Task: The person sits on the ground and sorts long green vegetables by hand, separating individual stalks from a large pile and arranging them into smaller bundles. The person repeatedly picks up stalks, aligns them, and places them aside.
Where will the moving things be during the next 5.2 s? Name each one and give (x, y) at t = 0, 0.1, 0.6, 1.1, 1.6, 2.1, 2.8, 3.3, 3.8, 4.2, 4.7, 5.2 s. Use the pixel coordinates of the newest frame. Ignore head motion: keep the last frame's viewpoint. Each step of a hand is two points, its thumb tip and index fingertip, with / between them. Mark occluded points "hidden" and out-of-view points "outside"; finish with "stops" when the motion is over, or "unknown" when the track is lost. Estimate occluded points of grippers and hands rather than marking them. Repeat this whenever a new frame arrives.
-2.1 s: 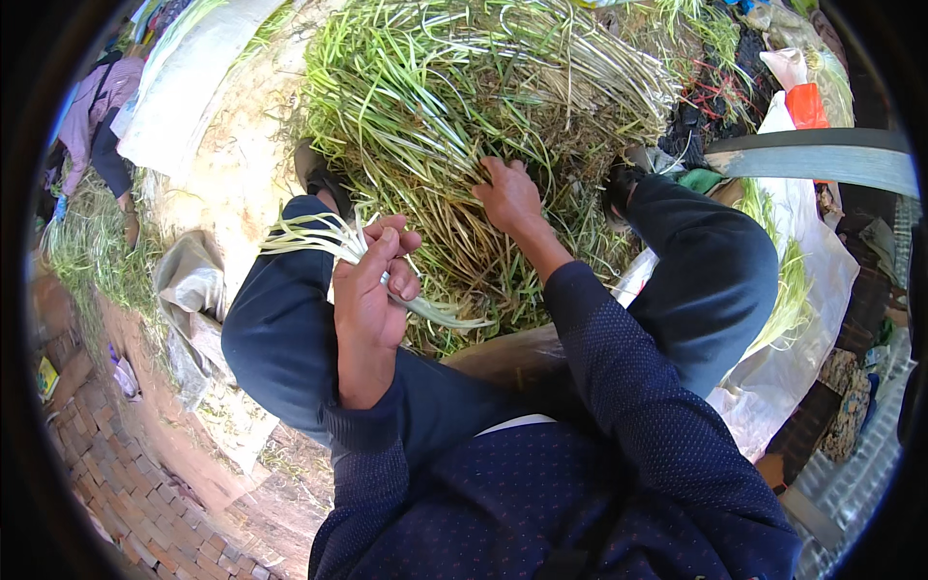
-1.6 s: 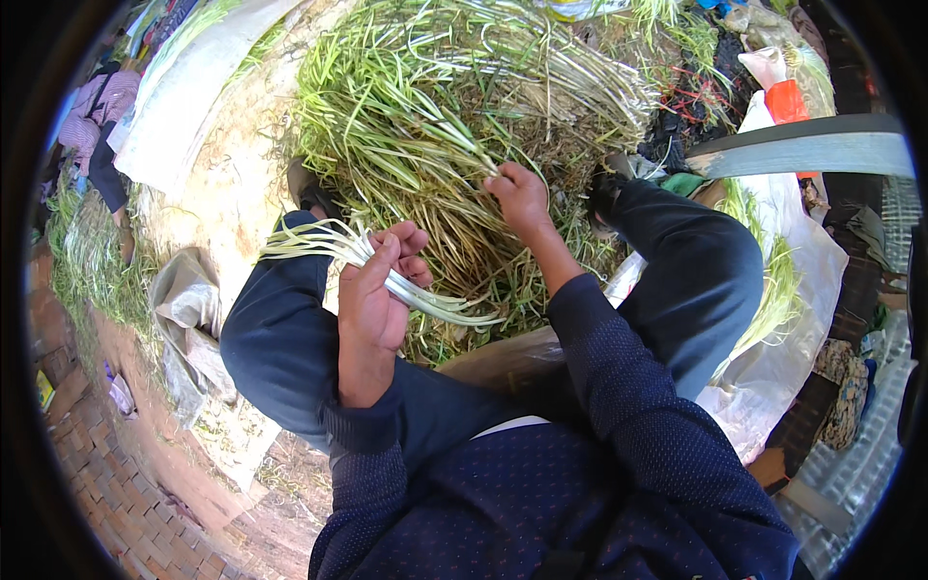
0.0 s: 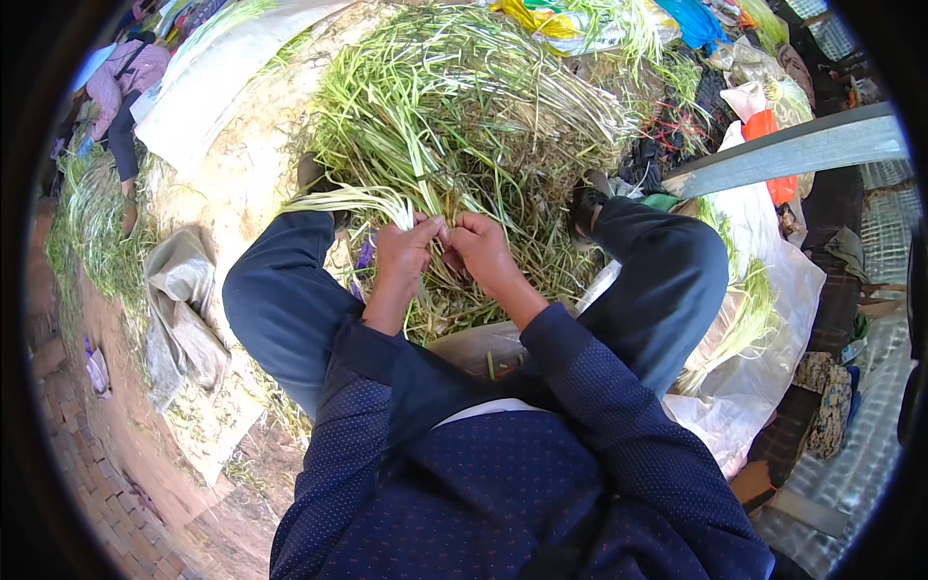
bundle of pale green stalks: (397, 215) (398, 214) (404, 219) (398, 223) (427, 227) (458, 234) (397, 213) (384, 222) (284, 222) (197, 271) (332, 238) (394, 234)
long green stalk: (423, 181) (424, 181) (442, 198) (435, 203) (537, 216) (547, 215) (413, 180) (375, 169) (355, 225) (218, 262) (340, 220) (406, 211)
long green stalk: hidden hidden hidden hidden hidden hidden hidden hidden hidden hidden (453, 186) (485, 166)
left hand: (435, 215)/(430, 222) (438, 218)/(432, 224) (438, 216)/(431, 223) (430, 224)/(421, 224) (456, 246)/(453, 250) (471, 266)/(468, 261) (425, 223)/(427, 226) (409, 219)/(411, 222) (299, 204)/(298, 207) (127, 256)/(136, 238) (316, 205)/(336, 191) (417, 223)/(422, 205)
right hand: (447, 235)/(450, 243) (445, 230)/(448, 239) (468, 224)/(470, 226) (491, 237)/(489, 238) (455, 226)/(448, 234) (474, 228)/(469, 234) (490, 258)/(495, 262) (425, 247)/(423, 248) (451, 259)/(462, 259) (508, 286)/(513, 284) (479, 228)/(486, 220) (498, 188)/(498, 196)

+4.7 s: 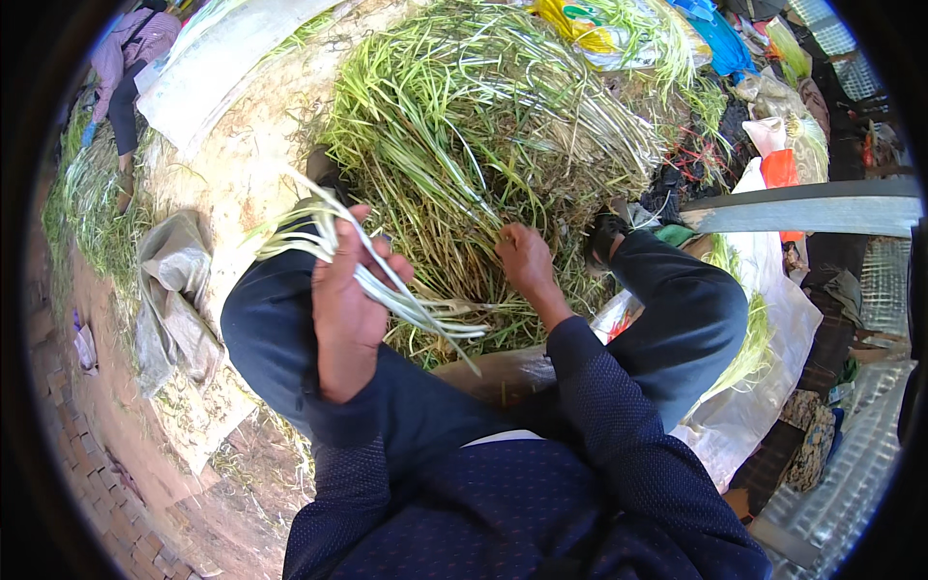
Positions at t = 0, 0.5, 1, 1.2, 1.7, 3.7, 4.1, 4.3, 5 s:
bundle of pale green stalks: (355, 264) (420, 259) (411, 240) (415, 239) (417, 240) (385, 250) (437, 242) (424, 240) (389, 241)
long green stalk: (365, 244) (435, 235) hidden hidden hidden hidden hidden hidden hidden
long green stalk: (476, 200) (513, 183) (468, 214) (453, 238) (448, 242) hidden hidden hidden hidden
left hand: (338, 226)/(361, 209) (448, 251)/(452, 229) (438, 233)/(443, 234) (446, 236)/(445, 241) (443, 243)/(440, 245) (412, 234)/(415, 234) (463, 246)/(459, 244) (450, 240)/(449, 238) (417, 233)/(417, 233)
right hand: (499, 248)/(506, 239) (524, 209)/(522, 216) (493, 255)/(491, 254) (471, 281)/(473, 278) (462, 263)/(457, 273) (543, 251)/(541, 256) (528, 239)/(525, 241) (526, 272)/(526, 272) (473, 234)/(486, 221)

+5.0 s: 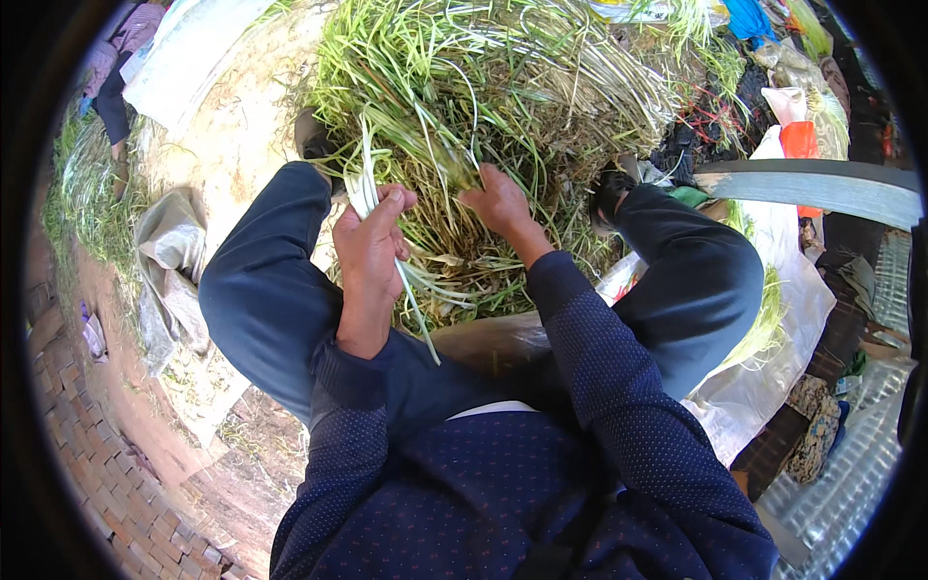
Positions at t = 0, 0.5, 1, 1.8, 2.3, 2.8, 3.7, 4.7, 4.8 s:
bundle of pale green stalks: (367, 203) (372, 199) (418, 199) (429, 204) (410, 194) (445, 178) (451, 189) (419, 222) (415, 218)
long green stalk with brown sheath: (452, 157) (523, 153) (495, 178) (497, 178) (539, 158) (525, 175) (502, 165) (504, 162) (515, 160)
left hand: (396, 192)/(397, 192) (400, 186)/(403, 186) (444, 193)/(452, 197) (457, 206)/(460, 206) (432, 186)/(436, 193) (468, 177)/(474, 182) (485, 188)/(472, 200) (449, 219)/(449, 223) (442, 219)/(442, 220)
right hand: (466, 191)/(481, 177) (538, 183)/(532, 192) (505, 218)/(506, 221) (511, 211)/(509, 213) (577, 195)/(573, 193) (553, 208)/(546, 210) (510, 195)/(509, 195) (538, 191)/(531, 193) (547, 188)/(542, 193)

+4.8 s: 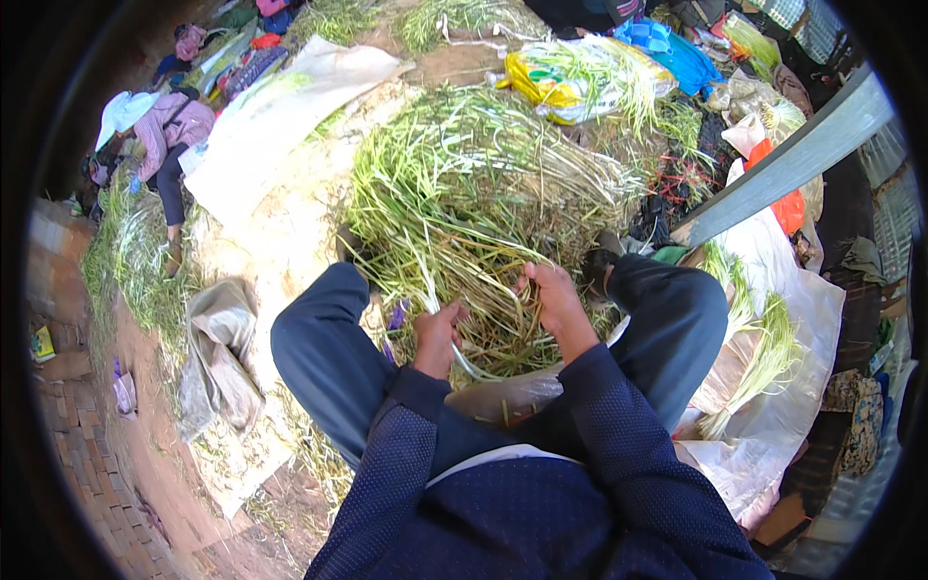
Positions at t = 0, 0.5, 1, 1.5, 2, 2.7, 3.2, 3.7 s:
bundle of pale green stalks: (434, 304) (455, 302) (417, 303) (431, 293) (467, 294) (467, 302) (465, 304) (468, 296)
long green stalk with brown sheath: (500, 246) (486, 263) (468, 307) (464, 302) (476, 289) (492, 249) (490, 247) (471, 258)
left hand: (455, 304)/(455, 306) (475, 298)/(475, 306) (434, 288)/(440, 293) (452, 285)/(451, 292) (489, 302)/(489, 310) (490, 311)/(489, 320) (485, 318)/(484, 331) (492, 302)/(495, 304)
right hand: (527, 264)/(525, 269) (502, 285)/(497, 289) (509, 284)/(507, 288) (554, 276)/(569, 262) (489, 293)/(487, 298) (517, 270)/(514, 271) (516, 272)/(515, 275) (486, 286)/(487, 290)

